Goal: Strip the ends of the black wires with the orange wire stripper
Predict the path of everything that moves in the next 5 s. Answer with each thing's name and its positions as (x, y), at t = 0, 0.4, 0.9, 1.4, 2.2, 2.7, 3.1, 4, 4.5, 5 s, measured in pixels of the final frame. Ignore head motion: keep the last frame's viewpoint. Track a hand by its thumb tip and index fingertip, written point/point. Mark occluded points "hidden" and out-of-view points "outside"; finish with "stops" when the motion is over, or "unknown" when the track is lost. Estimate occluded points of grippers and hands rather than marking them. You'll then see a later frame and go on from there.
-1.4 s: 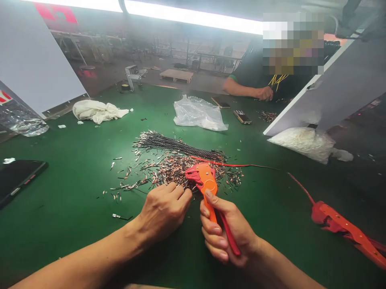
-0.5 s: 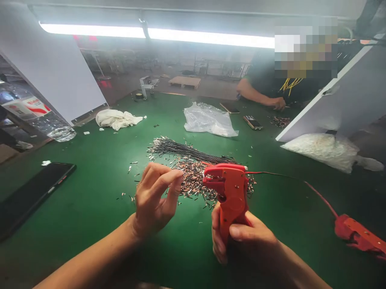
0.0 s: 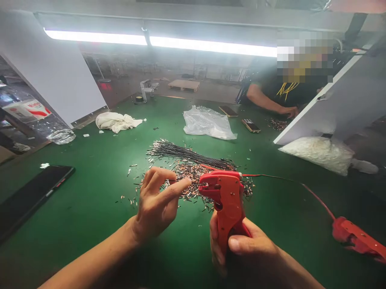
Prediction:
orange wire stripper: (229, 209) (227, 209) (231, 209) (232, 209) (227, 213) (226, 214) (219, 214) (223, 208) stops
single black wire: hidden (191, 190) (189, 187) (186, 183) (187, 192) (187, 194) (188, 190) (189, 184) hidden hidden
left hand: (176, 183)/(189, 183) (183, 183)/(193, 188) (179, 177)/(182, 185) (186, 180)/(186, 192) (186, 189)/(186, 201) (185, 190)/(185, 201) (183, 189)/(184, 198) (188, 184)/(188, 190) (187, 186)/(192, 189) (185, 183)/(191, 186)
right hand: (230, 243)/(214, 236) (231, 247)/(216, 240) (231, 247)/(215, 238) (233, 249)/(217, 240) (222, 253)/(213, 236) (223, 250)/(212, 231) (211, 253)/(214, 239) (213, 218)/(220, 236) (218, 225)/(212, 236) (226, 231)/(210, 233)

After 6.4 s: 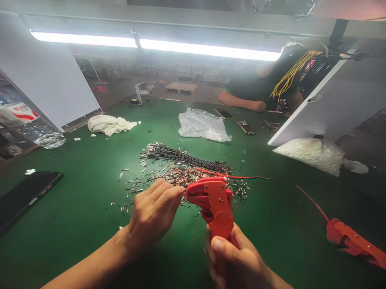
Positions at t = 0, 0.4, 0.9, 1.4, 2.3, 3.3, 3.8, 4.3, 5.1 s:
orange wire stripper: (220, 217) (218, 215) (233, 194) (228, 203) (202, 211) (221, 187) (222, 190) (229, 193) (250, 193)
single black wire: hidden hidden (133, 200) (201, 213) (161, 213) (163, 204) (160, 205) (161, 193) (163, 170)
left hand: (178, 195)/(185, 193) (180, 194)/(187, 196) (180, 197)/(188, 198) (195, 221)/(202, 216) (205, 228)/(212, 228) (202, 220)/(208, 217) (198, 218)/(208, 213) (207, 227)/(205, 225) (207, 176)/(200, 190)
right hand: (215, 239)/(212, 244) (214, 237)/(211, 252) (220, 210)/(213, 206) (210, 221)/(210, 224) (208, 216)/(215, 224) (213, 199)/(211, 200) (208, 209)/(209, 207) (212, 210)/(211, 205) (228, 217)/(224, 206)

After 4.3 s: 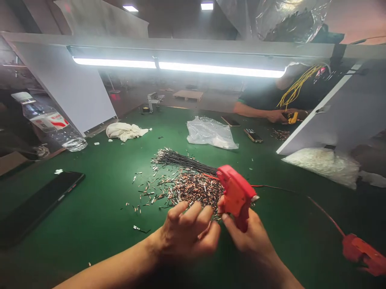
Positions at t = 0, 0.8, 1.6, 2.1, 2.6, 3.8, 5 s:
orange wire stripper: (237, 199) (258, 199) (237, 204) (239, 214) (245, 216) (239, 224) (232, 223)
single black wire: (174, 195) (177, 174) (167, 196) (158, 215) hidden hidden hidden
left hand: (216, 229)/(215, 228) (217, 181)/(210, 194) (199, 190)/(203, 194) (192, 184)/(195, 196) (200, 226)/(203, 222) (218, 239)/(224, 244) (218, 226)/(216, 236)
right hand: (220, 214)/(219, 210) (237, 221)/(233, 211) (234, 229)/(222, 204) (244, 261)/(213, 226) (252, 256)/(222, 245) (245, 266)/(217, 256) (233, 236)/(228, 271)

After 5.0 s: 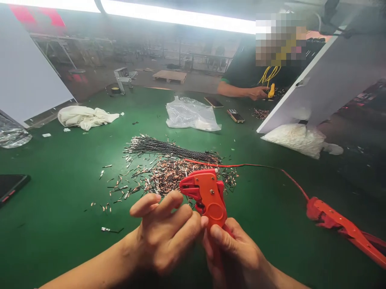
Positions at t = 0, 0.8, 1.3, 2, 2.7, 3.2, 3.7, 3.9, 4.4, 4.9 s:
orange wire stripper: (212, 209) (228, 189) (233, 190) (234, 185) (243, 183) (223, 191) (221, 200) (227, 204) (227, 208) (230, 209)
single black wire: hidden (150, 199) (163, 212) (188, 238) hidden hidden (124, 177) (121, 182) (116, 177) (132, 172)
left hand: (194, 218)/(194, 229) (189, 188)/(191, 200) (194, 199)/(196, 216) (203, 214)/(202, 232) (195, 205)/(196, 208) unknown
right hand: (212, 224)/(208, 258) (225, 203)/(210, 210) (224, 220)/(210, 209) (214, 214)/(212, 204) (223, 211)/(220, 200) (221, 235)/(207, 219) (221, 261)/(204, 236) (226, 264)/(210, 239) (228, 265)/(213, 246) (225, 273)/(212, 245)

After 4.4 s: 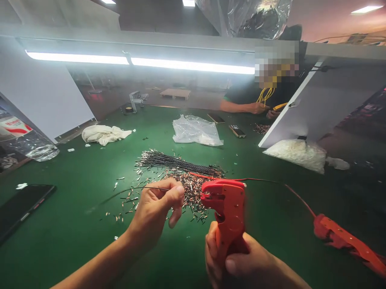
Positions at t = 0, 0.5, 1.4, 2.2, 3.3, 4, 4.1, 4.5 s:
single black wire: (138, 188) (150, 184) (147, 191) (148, 187) (148, 187) (145, 191) (147, 193) (153, 193)
left hand: (184, 187)/(177, 209) (187, 185)/(182, 209) (192, 186)/(188, 206) (194, 187)/(187, 208) (195, 189)/(187, 207) (188, 185)/(186, 201) (188, 185)/(186, 202) (190, 187)/(187, 203)
right hand: (231, 273)/(218, 256) (229, 280)/(217, 255) (226, 285)/(213, 259) (223, 278)/(211, 257) (226, 250)/(221, 254) (236, 236)/(215, 246) (236, 238)/(215, 247) (232, 247)/(214, 254)

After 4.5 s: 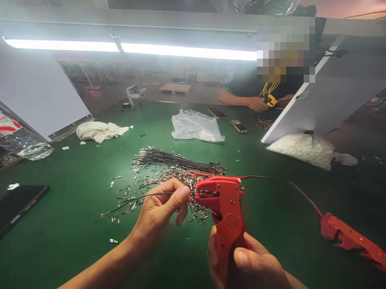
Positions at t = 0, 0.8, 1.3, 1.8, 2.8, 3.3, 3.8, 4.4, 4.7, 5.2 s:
orange wire stripper: (229, 218) (231, 219) (232, 217) (260, 197) (240, 196) (223, 200) (236, 191) (245, 192) (238, 203) (227, 204)
single black wire: (147, 195) (148, 195) (148, 196) (152, 211) (187, 274) (188, 288) (175, 274) (160, 251) (145, 252) (196, 257)
left hand: (188, 188)/(185, 205) (191, 193)/(182, 209) (191, 193)/(184, 210) (195, 200)/(187, 217) (204, 226)/(209, 241) (201, 228)/(203, 250) (191, 212)/(193, 232) (198, 206)/(202, 213) (183, 193)/(187, 200) (205, 230)/(209, 245)
right hand: (235, 255)/(214, 261) (232, 257)/(223, 262) (226, 247)/(232, 268) (233, 219)/(227, 210) (225, 219)/(222, 212) (227, 224)/(220, 213) (236, 212)/(229, 204) (232, 211)/(226, 207) (236, 241)/(222, 230) (234, 244)/(213, 229)

